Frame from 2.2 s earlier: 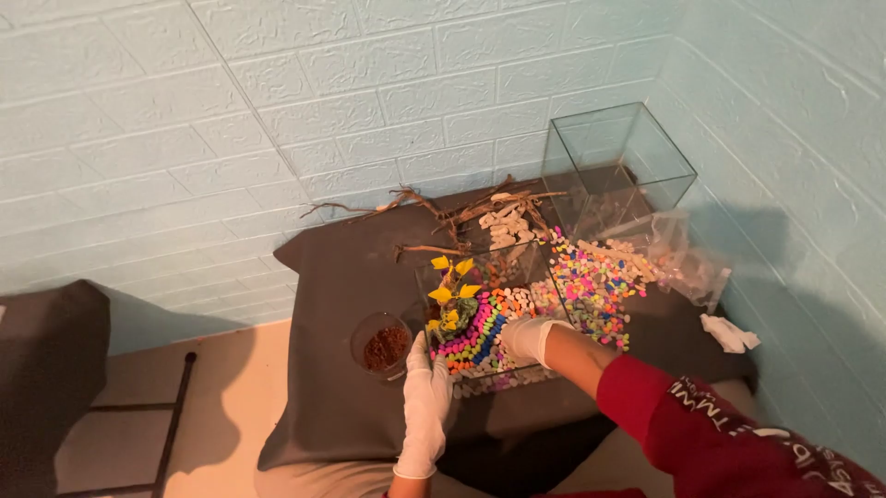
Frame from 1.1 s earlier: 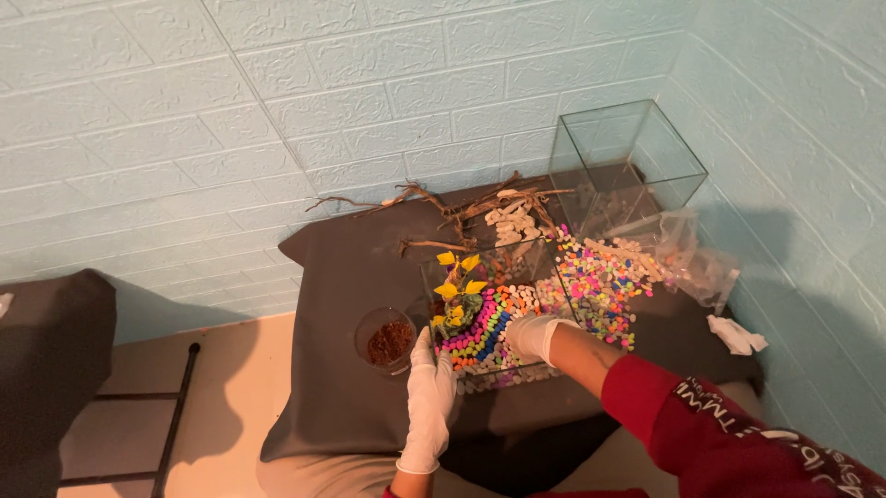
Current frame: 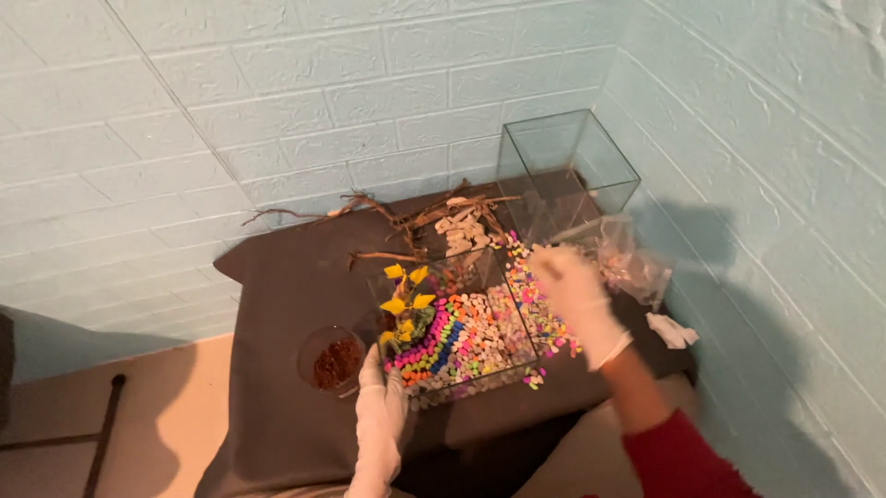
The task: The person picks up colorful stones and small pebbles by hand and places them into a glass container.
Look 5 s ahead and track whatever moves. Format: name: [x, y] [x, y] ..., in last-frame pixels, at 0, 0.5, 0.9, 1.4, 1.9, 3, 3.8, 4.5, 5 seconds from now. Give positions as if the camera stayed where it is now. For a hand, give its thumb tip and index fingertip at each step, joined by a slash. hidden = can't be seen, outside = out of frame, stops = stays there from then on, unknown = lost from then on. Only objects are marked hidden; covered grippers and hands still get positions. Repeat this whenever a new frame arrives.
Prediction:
left hand: [393, 371]/[373, 349] [354, 372]/[379, 353] [393, 374]/[375, 353] [393, 376]/[375, 354] [393, 388]/[371, 366] [371, 386]/[386, 390] [390, 369]/[396, 374] [404, 367]/[383, 346] [393, 362]/[374, 337]
right hand: [535, 273]/[531, 270] [558, 288]/[560, 275] [540, 339]/[513, 313] [534, 315]/[525, 310] [516, 304]/[514, 291] [541, 368]/[536, 354] [533, 361]/[536, 362] [487, 318]/[497, 330] [497, 329]/[465, 315]

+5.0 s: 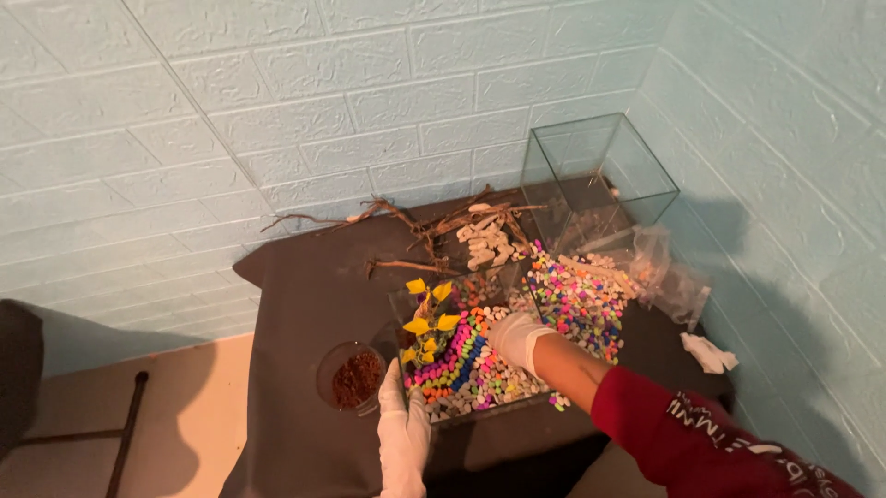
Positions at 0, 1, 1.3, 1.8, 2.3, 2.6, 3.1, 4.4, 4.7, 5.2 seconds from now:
small colored pebble: hidden hidden hidden hidden hidden [581, 307] [542, 288] hidden hidden hidden
left hand: [412, 392]/[392, 363] [415, 394]/[393, 364] [417, 392]/[395, 364] [418, 386]/[396, 358] [410, 385]/[390, 365] [411, 388]/[387, 363] [411, 384]/[389, 360] [410, 375]/[388, 349] stops
right hand: [520, 349]/[485, 331] [517, 355]/[515, 354] [523, 357]/[492, 338] [535, 300]/[527, 300] [599, 316]/[583, 304] [588, 310]/[581, 312] [547, 290]/[540, 297] [512, 347]/[488, 332] [520, 344]/[485, 329] [510, 320]/[502, 335]

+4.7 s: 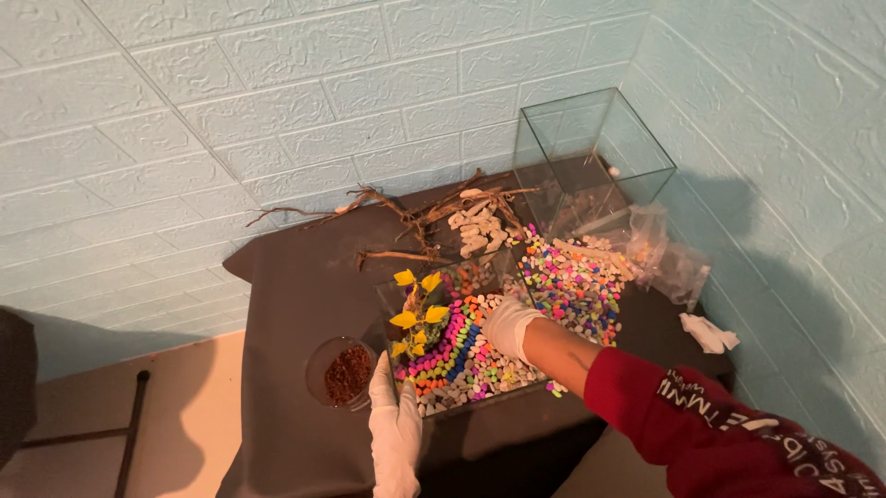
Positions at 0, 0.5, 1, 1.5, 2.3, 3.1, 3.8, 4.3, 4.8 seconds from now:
small colored pebble: hidden hidden hidden [618, 299] [596, 278] hidden hidden hidden hidden
left hand: [404, 384]/[382, 355] [409, 380]/[385, 352] [408, 373]/[383, 346] [409, 375]/[384, 349] [404, 371]/[382, 345] [405, 370]/[382, 341] [399, 361]/[389, 338] [503, 335]/[524, 311] [531, 303]/[521, 306]
right hand: [520, 341]/[484, 325] [508, 317]/[501, 333] [589, 294]/[583, 293] [631, 308]/[616, 298] [603, 284]/[597, 283] [503, 362]/[508, 348] [474, 363]/[478, 374] unknown

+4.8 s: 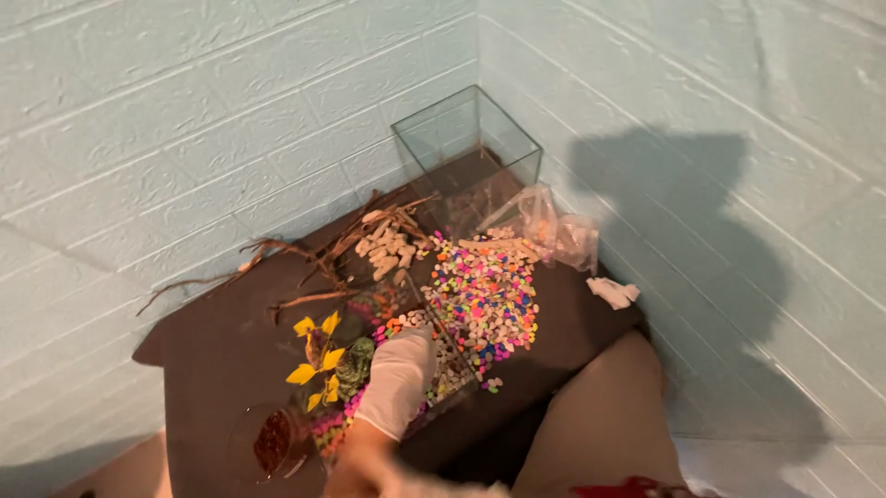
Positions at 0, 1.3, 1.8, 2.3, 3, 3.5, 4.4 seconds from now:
left hand: [433, 338]/[425, 343] [424, 359]/[420, 342] [424, 352]/[426, 344] [424, 354]/[426, 345] [421, 357]/[423, 349] stops
right hand: outside/[138, 422] [493, 325]/[489, 315] [491, 328]/[496, 317] [496, 324]/[497, 319] [504, 283]/[492, 273] [504, 290]/[500, 289] [497, 299]/[491, 295]

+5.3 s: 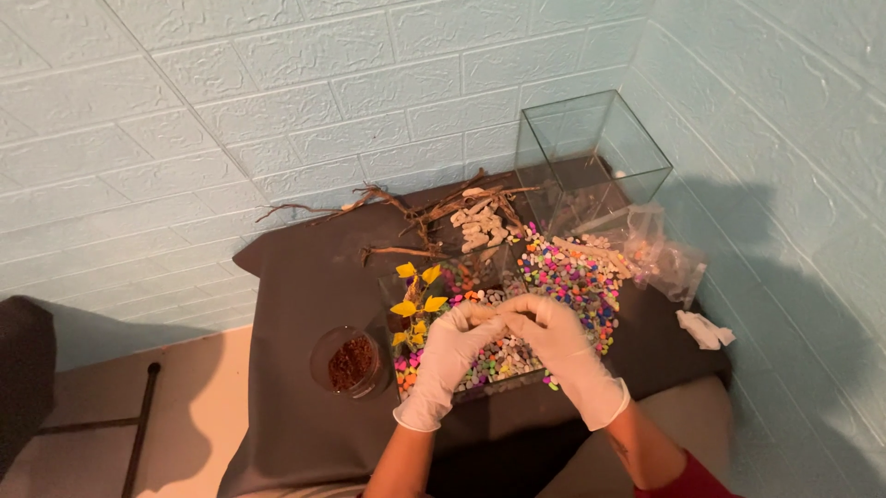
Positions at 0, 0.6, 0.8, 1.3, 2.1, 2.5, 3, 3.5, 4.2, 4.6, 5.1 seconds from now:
small colored pebble: hidden hidden hidden hidden hidden hidden [604, 312] [538, 307] hidden hidden hidden
left hand: [505, 322]/[504, 317] [498, 335]/[487, 328] [505, 338]/[493, 328] [507, 348]/[495, 335] [510, 334]/[505, 331] [515, 325]/[506, 321] [527, 296]/[512, 308] [549, 303]/[544, 312] [517, 354]/[509, 352] [516, 363]/[504, 370] [523, 380]/[501, 376]
right hand: [506, 311]/[496, 310] [509, 306]/[502, 303] [510, 305]/[502, 301] [511, 305]/[500, 301] [618, 307]/[613, 300] [600, 320]/[601, 310] [603, 311]/[601, 309] [545, 312]/[538, 309] [586, 336]/[586, 321] stops

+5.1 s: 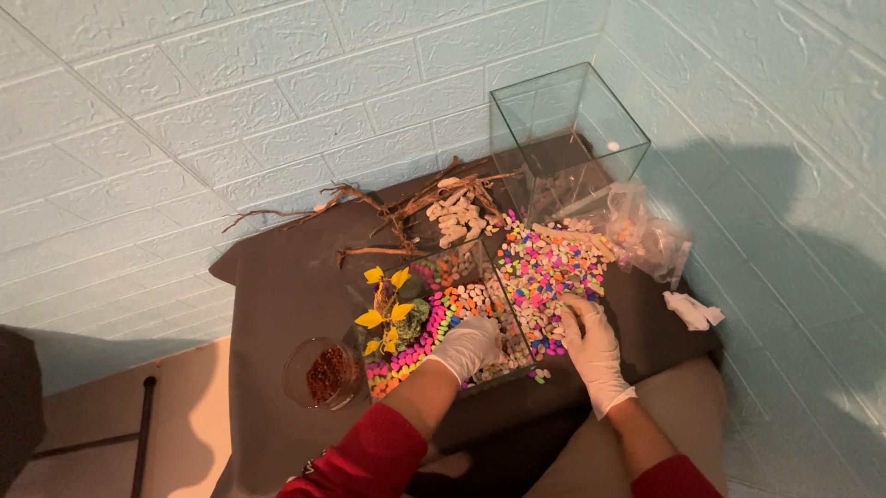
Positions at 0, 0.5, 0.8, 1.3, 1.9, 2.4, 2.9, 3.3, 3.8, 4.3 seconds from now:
small light green pebble: [533, 372] [533, 372] [533, 372] [533, 372] [533, 372] [533, 372] [538, 369] [533, 293] [510, 293] hidden
small colored pebble: hidden hidden hidden hidden [514, 286] [483, 269] [482, 269] hidden hidden hidden
left hand: [507, 357]/[486, 355] [502, 349]/[497, 346] [495, 316]/[487, 306] [497, 286]/[488, 290] [517, 293]/[512, 286] [493, 267]/[498, 277] [485, 265]/[487, 292] [505, 282]/[503, 293] [499, 290]/[497, 291] [490, 352]/[479, 347]
right hand: [563, 313]/[563, 298] [562, 324]/[560, 314] [550, 338]/[550, 330] [547, 327]/[546, 325] [521, 296]/[518, 293] [539, 295]/[534, 293] [533, 367]/[550, 361] [537, 307]/[532, 299] [518, 307]/[520, 290] [542, 328]/[539, 320]

